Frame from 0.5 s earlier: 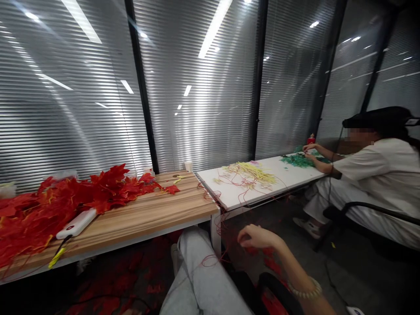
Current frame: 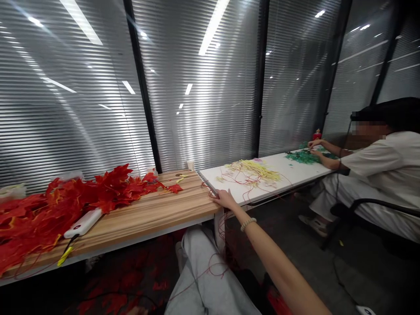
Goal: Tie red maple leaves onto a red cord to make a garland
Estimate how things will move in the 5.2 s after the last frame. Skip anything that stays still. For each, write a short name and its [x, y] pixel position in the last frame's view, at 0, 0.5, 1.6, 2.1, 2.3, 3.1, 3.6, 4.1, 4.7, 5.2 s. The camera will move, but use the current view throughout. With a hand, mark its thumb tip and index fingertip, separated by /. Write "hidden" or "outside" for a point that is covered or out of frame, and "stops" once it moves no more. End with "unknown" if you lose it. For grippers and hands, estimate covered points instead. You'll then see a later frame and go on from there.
tangled red cord: [221, 223] [215, 236] [189, 276] [190, 277] [190, 274] [189, 280] [188, 279] [186, 281] [184, 281] [184, 296]
right hand: [213, 199]/[214, 192] [203, 216]/[202, 218] [175, 241]/[170, 242] [177, 242]/[172, 248] [180, 242]/[175, 257] [173, 255]/[173, 246] [178, 247]/[176, 247] [180, 247]/[178, 253] [180, 245]/[185, 259] [185, 247]/[191, 264]

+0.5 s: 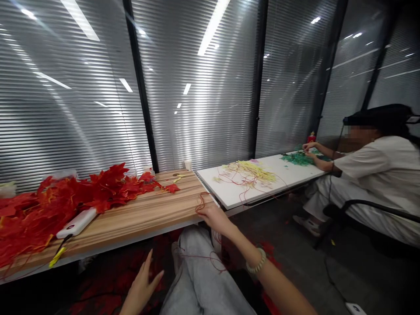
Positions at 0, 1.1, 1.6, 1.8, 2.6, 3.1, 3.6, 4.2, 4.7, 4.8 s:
tangled red cord: [211, 236] [185, 275] [186, 276] [186, 273] [185, 279] [184, 279] [182, 280] [180, 280] [181, 295] [181, 298]
left hand: [162, 268]/[154, 251] [191, 284]/[195, 281] [179, 262]/[187, 263] [167, 246]/[176, 241] [175, 250]/[176, 253] [177, 255]/[179, 250] [172, 248]/[175, 258] [175, 250]/[176, 262] [173, 253]/[175, 266] [173, 254]/[174, 267]
right hand: [200, 216]/[199, 218] [172, 241]/[167, 242] [174, 241]/[169, 247] [177, 242]/[172, 257] [170, 255]/[170, 246] [175, 247]/[173, 247] [177, 247]/[175, 252] [177, 245]/[181, 259] [182, 246]/[188, 263] [183, 248]/[188, 265]

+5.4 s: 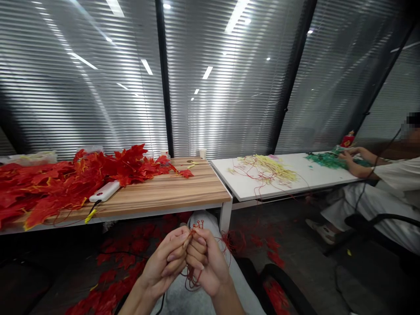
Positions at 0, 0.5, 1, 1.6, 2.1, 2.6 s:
tangled red cord: [192, 273] [190, 275] [205, 264] [203, 262] [204, 252] [218, 239]
left hand: [186, 233]/[186, 243] [183, 239]/[184, 247] [171, 240]/[174, 257] [193, 233]/[194, 236] [181, 198]/[183, 204] [200, 216]/[204, 210]
right hand: [198, 230]/[202, 245] [198, 234]/[204, 250] [226, 214]/[229, 231] [201, 220]/[196, 230] [190, 226]/[180, 235] [202, 202]/[192, 207]

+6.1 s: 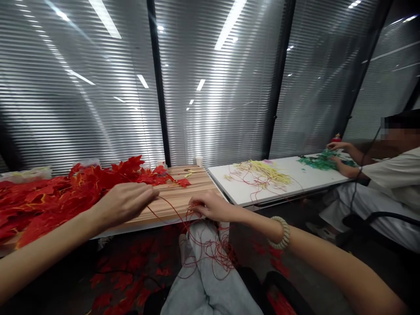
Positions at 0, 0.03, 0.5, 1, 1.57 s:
left hand: [154, 198]/[156, 200] [159, 203]/[158, 204] [199, 222]/[192, 207] [194, 227]/[187, 220] [186, 214]/[191, 195]
right hand: [190, 208]/[192, 213] [189, 208]/[192, 214] [188, 198]/[194, 213] [191, 193]/[193, 204] [199, 186]/[201, 197]

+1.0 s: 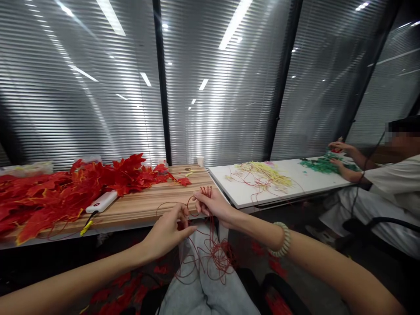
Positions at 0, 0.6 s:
left hand: [195, 226]/[188, 219] [187, 213]/[192, 194]
right hand: [193, 191]/[194, 202] [201, 185]/[202, 196]

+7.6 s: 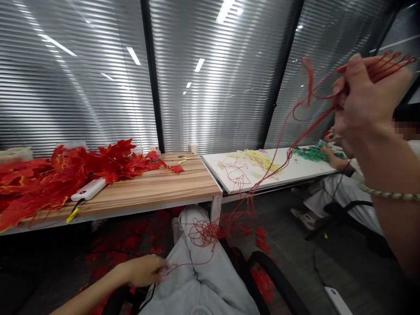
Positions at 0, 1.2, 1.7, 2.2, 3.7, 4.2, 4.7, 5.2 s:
tangled red cord: [207, 232] [195, 234] [197, 232] [197, 236] [190, 213] [204, 210] [203, 195] [196, 198]
left hand: [171, 282]/[169, 279] [200, 249]/[197, 261] [198, 230]/[194, 230] [192, 226]/[187, 234] [183, 189]/[175, 200] [207, 182]/[205, 196] [175, 153]/[173, 163] [183, 171]/[184, 180]
right hand: [353, 56]/[341, 74] [203, 259]/[200, 239] [195, 243]/[192, 245] unknown

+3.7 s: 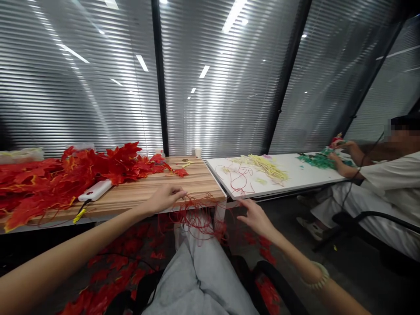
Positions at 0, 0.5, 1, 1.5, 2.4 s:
tangled red cord: [195, 217] [210, 215] [209, 199] [202, 203] [202, 222]
left hand: [189, 193]/[180, 203] [214, 187]/[212, 201] [183, 157]/[180, 167] [189, 175]/[190, 184] [194, 192]/[200, 201]
right hand: [237, 214]/[234, 201] [202, 224]/[201, 222] [231, 224]/[228, 221] [227, 214]/[225, 207] [212, 213]/[207, 212]

